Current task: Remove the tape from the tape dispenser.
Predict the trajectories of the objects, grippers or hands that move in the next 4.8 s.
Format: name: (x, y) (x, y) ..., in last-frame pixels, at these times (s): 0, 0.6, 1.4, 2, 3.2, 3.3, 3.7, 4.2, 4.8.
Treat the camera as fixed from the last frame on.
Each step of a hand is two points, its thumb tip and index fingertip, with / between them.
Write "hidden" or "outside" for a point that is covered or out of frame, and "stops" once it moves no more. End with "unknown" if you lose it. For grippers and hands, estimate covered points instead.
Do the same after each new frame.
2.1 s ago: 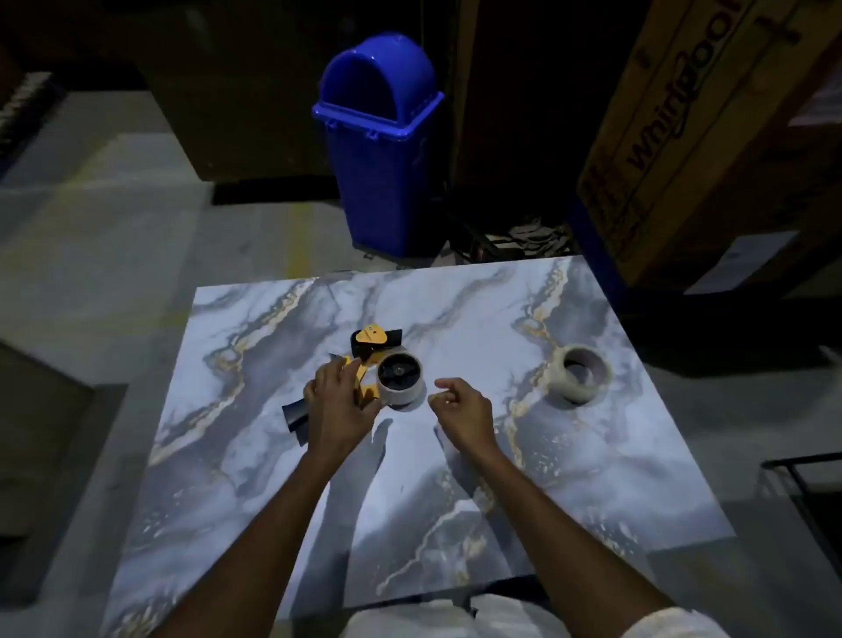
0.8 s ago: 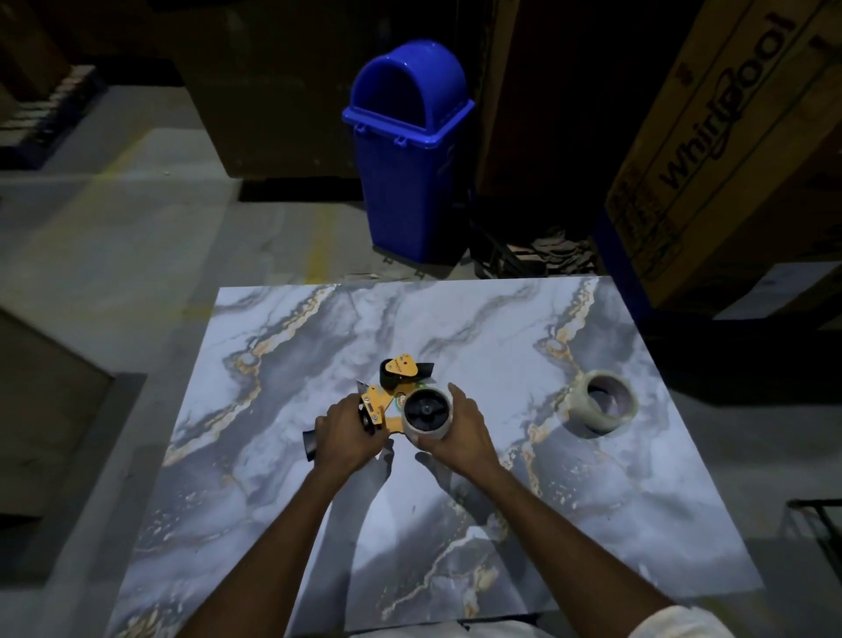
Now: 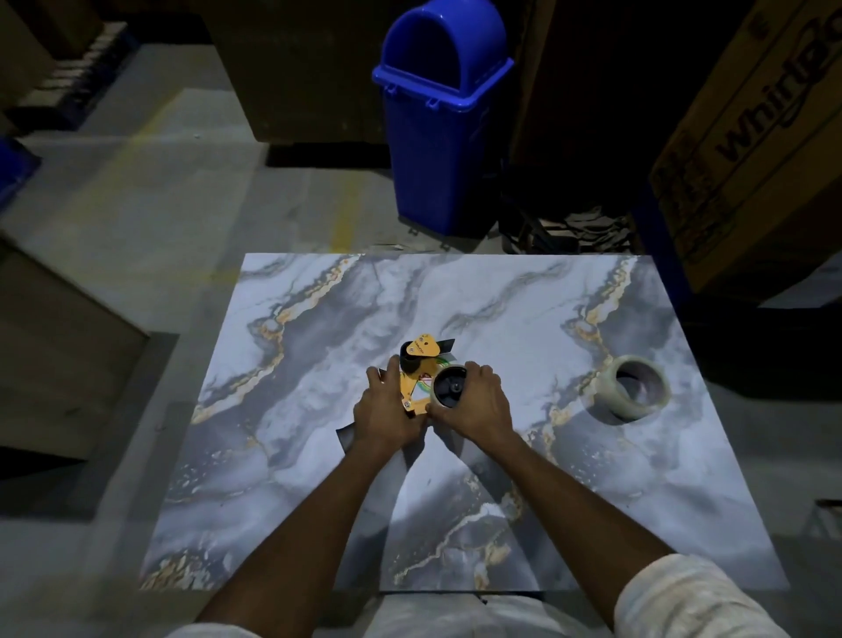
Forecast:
yellow and black tape dispenser: (413, 387) (417, 373) (446, 293) (442, 291) (416, 281) (421, 277) (379, 280) (385, 288) (399, 349)
used-up whitish tape roll: (451, 387) (455, 376) (469, 343) (462, 340) (435, 337) (435, 337) (473, 304) (452, 311) (519, 389)
left hand: (432, 418)/(399, 362) (431, 400)/(407, 360) (431, 294)/(374, 243) (441, 254)/(447, 278) (410, 249)/(403, 261) (416, 239)/(408, 251) (376, 244)/(366, 257) (375, 255)/(376, 264) (363, 325)/(380, 342)
right hand: (426, 406)/(464, 375) (439, 400)/(458, 363) (454, 363)/(467, 317) (455, 369)/(457, 322) (431, 371)/(423, 297) (444, 371)/(417, 306) (449, 317)/(485, 296) (430, 329)/(457, 290) (509, 372)/(527, 361)

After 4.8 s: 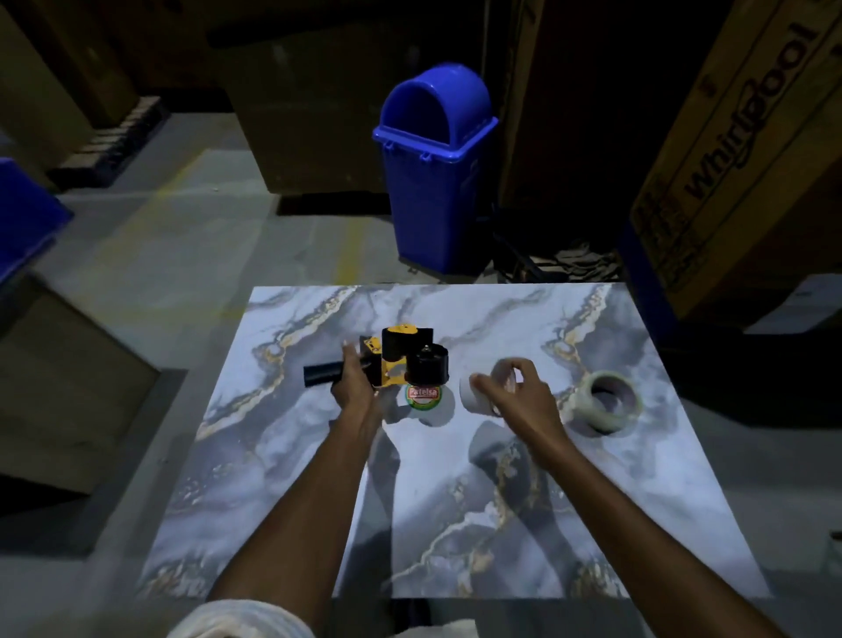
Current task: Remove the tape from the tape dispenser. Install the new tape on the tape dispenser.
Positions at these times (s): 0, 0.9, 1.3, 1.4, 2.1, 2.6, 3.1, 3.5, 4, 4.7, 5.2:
yellow and black tape dispenser: (385, 364) (407, 406) stops
used-up whitish tape roll: (488, 392) (623, 484) (618, 497) stops
full roll of clear tape: (606, 401) (606, 401) (606, 401) (606, 401) (602, 395) (593, 397) (534, 370) (512, 353) (471, 323) (452, 311) (439, 359)
left hand: (353, 342)/(370, 359) (425, 423)/(431, 460) (516, 469)/(504, 480) (520, 466)/(509, 473) (534, 435)/(516, 426) (522, 433)/(505, 425) (528, 364)/(526, 371) (509, 347)/(512, 348) (449, 318)/(467, 320) (427, 314)/(435, 323) (418, 325)/(431, 333)
right hand: (478, 376)/(497, 369) (608, 496)/(637, 473) (602, 488)/(650, 458) (608, 468)/(650, 444) (592, 416)/(644, 383) (584, 415)/(630, 385) (544, 397)/(588, 358) (528, 341)/(524, 360) (466, 326)/(469, 325) (471, 348)/(455, 330) (429, 390)/(451, 314)

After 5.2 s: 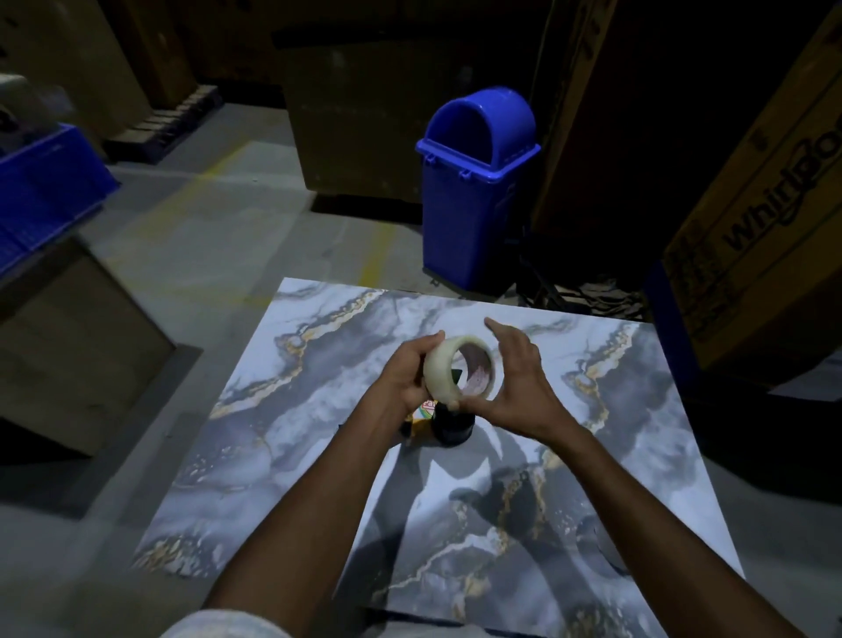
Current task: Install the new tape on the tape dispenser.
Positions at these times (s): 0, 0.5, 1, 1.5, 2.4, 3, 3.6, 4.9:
yellow and black tape dispenser: (421, 420) (421, 420) (415, 411) (432, 401) (443, 371) (441, 355) (456, 333) (461, 332)
full roll of clear tape: (460, 372) (474, 364) (482, 379) (506, 384) (500, 367) (498, 347) (506, 330) (508, 333)
left hand: (446, 336)/(458, 346) (454, 319)/(459, 354) (413, 405)/(369, 430) (434, 423)/(413, 439) (456, 403)/(441, 398) (447, 387)/(435, 381) (458, 365)/(443, 364) (465, 362)/(451, 365)
right hand: (452, 401)/(482, 329) (466, 366)/(490, 358) (479, 377)/(486, 385) (499, 423)/(524, 359) (519, 409)/(510, 323) (491, 384)/(516, 316) (512, 372)/(516, 293) (489, 365)/(519, 300)

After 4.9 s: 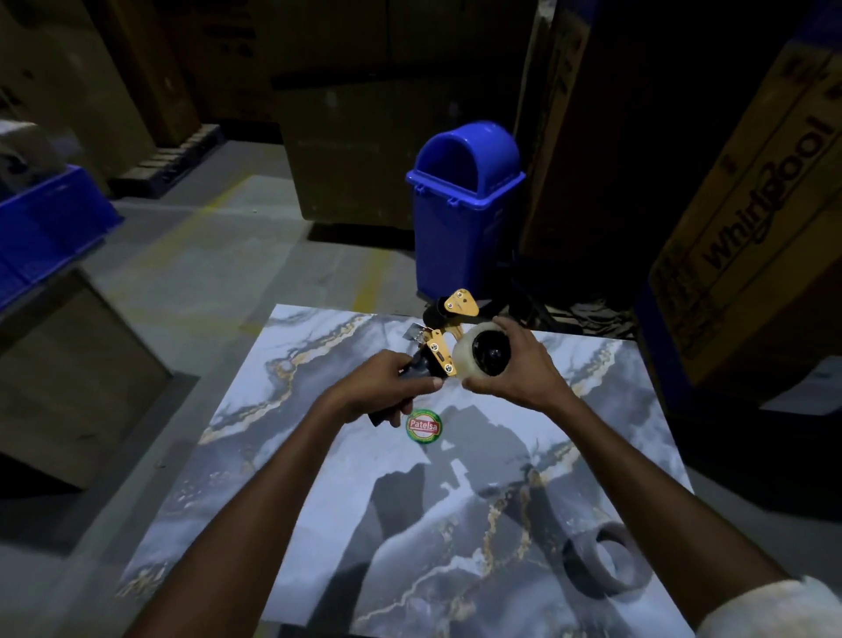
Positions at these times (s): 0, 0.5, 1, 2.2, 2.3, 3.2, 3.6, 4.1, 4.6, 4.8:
yellow and black tape dispenser: (438, 353) (452, 339) (479, 321) (471, 304) (471, 303) (465, 305) (451, 363) (443, 400) (438, 413) (420, 423)
full roll of clear tape: (483, 353) (478, 387) (477, 365) (468, 357) (472, 356) (464, 362) (457, 416) (444, 454) stops
left hand: (441, 382)/(428, 384) (434, 343)/(407, 281) (448, 296)/(455, 300) (463, 288)/(462, 295) (461, 285)/(464, 285) (458, 287)/(459, 276) (438, 358)/(442, 354) (426, 408)/(427, 405) (412, 393)/(398, 365) (417, 412)/(387, 408)
right hand: (466, 384)/(494, 321) (465, 410)/(482, 353) (475, 378)/(485, 337) (466, 386)/(483, 310) (470, 385)/(486, 307) (476, 327)/(480, 331) (467, 388)/(460, 383) (454, 440)/(446, 441) (442, 463)/(431, 459) (434, 476)/(424, 473)

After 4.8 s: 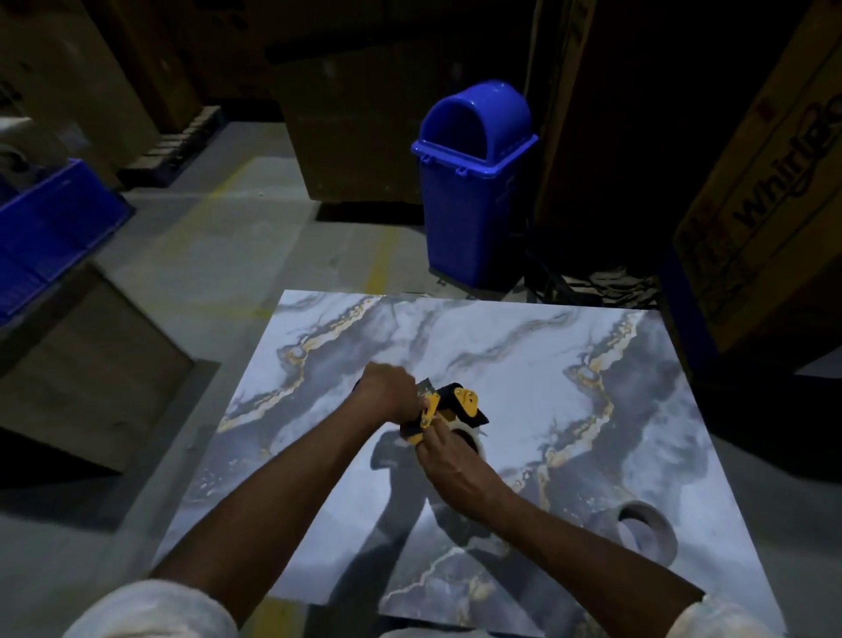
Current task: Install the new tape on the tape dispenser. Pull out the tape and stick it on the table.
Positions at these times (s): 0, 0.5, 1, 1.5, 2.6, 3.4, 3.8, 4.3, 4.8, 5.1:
yellow and black tape dispenser: (432, 408) (442, 420) (446, 416) (458, 419) (472, 383) (460, 355) (456, 349) (456, 348) (438, 346) (447, 342)
full roll of clear tape: (459, 443) (486, 436) (492, 431) hidden (483, 379) (470, 348) (463, 341) (465, 339) (459, 338) (455, 337)
left hand: (428, 397)/(397, 393) (420, 452)/(407, 451) (426, 443)/(411, 444) (436, 456)/(417, 445) (443, 422)/(445, 391) (438, 392)/(433, 361) (440, 384)/(431, 357) (439, 384)/(429, 363) (436, 382)/(427, 361) (428, 383)/(419, 356)
right hand: (447, 461)/(438, 458) (488, 479)/(480, 455) (490, 473)/(480, 462) (487, 408)/(489, 425) (489, 379)/(505, 403) (477, 358)/(475, 364) (475, 348)/(475, 355) (510, 273)/(513, 284) (443, 309)/(451, 318) (493, 251)/(493, 263)

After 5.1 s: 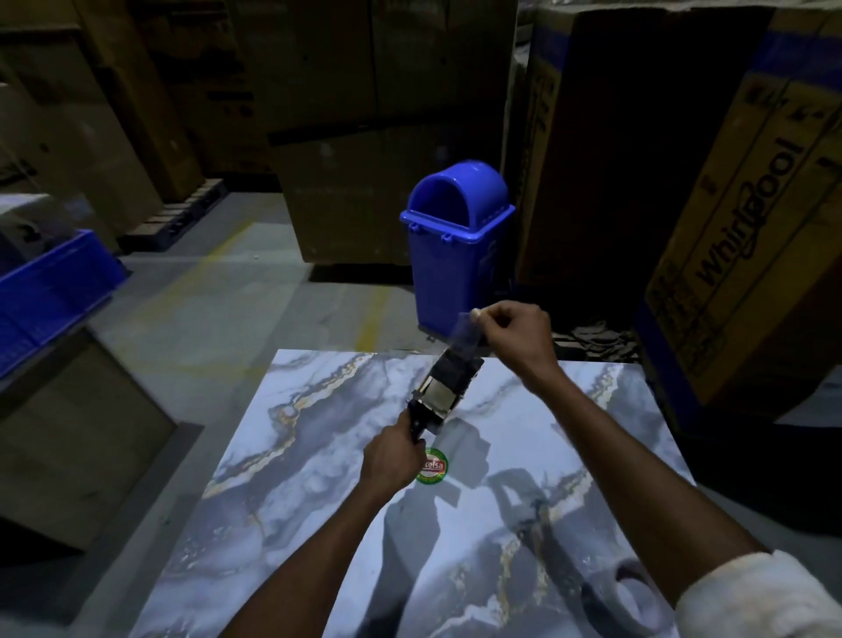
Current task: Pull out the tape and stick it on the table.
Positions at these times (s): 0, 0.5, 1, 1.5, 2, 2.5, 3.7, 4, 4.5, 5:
yellow and black tape dispenser: (437, 397) (442, 400) (437, 406) (422, 404) (433, 404) (440, 403) (444, 409) (443, 418) (437, 421) (440, 414)
full roll of clear tape: (445, 392) (450, 395) (445, 402) (434, 391) (447, 396) (454, 391) (463, 399) (464, 409) (469, 410) (474, 391)
left hand: (419, 438)/(410, 411) (431, 441)/(419, 432) (422, 451)/(410, 440) (414, 447)/(407, 425) (422, 450)/(413, 436) (429, 446)/(420, 435) (434, 392)/(456, 446) (448, 397)/(456, 453) (433, 400)/(435, 458) (424, 382)/(463, 453)
right hand: (476, 312)/(476, 322) (488, 328)/(489, 343) (487, 328)/(488, 340) (448, 353)/(457, 365) (484, 313)/(485, 326) (486, 334)/(483, 346) (483, 342)/(480, 349) (476, 353)/(475, 355) (474, 361)/(479, 367) (460, 430)/(444, 474)

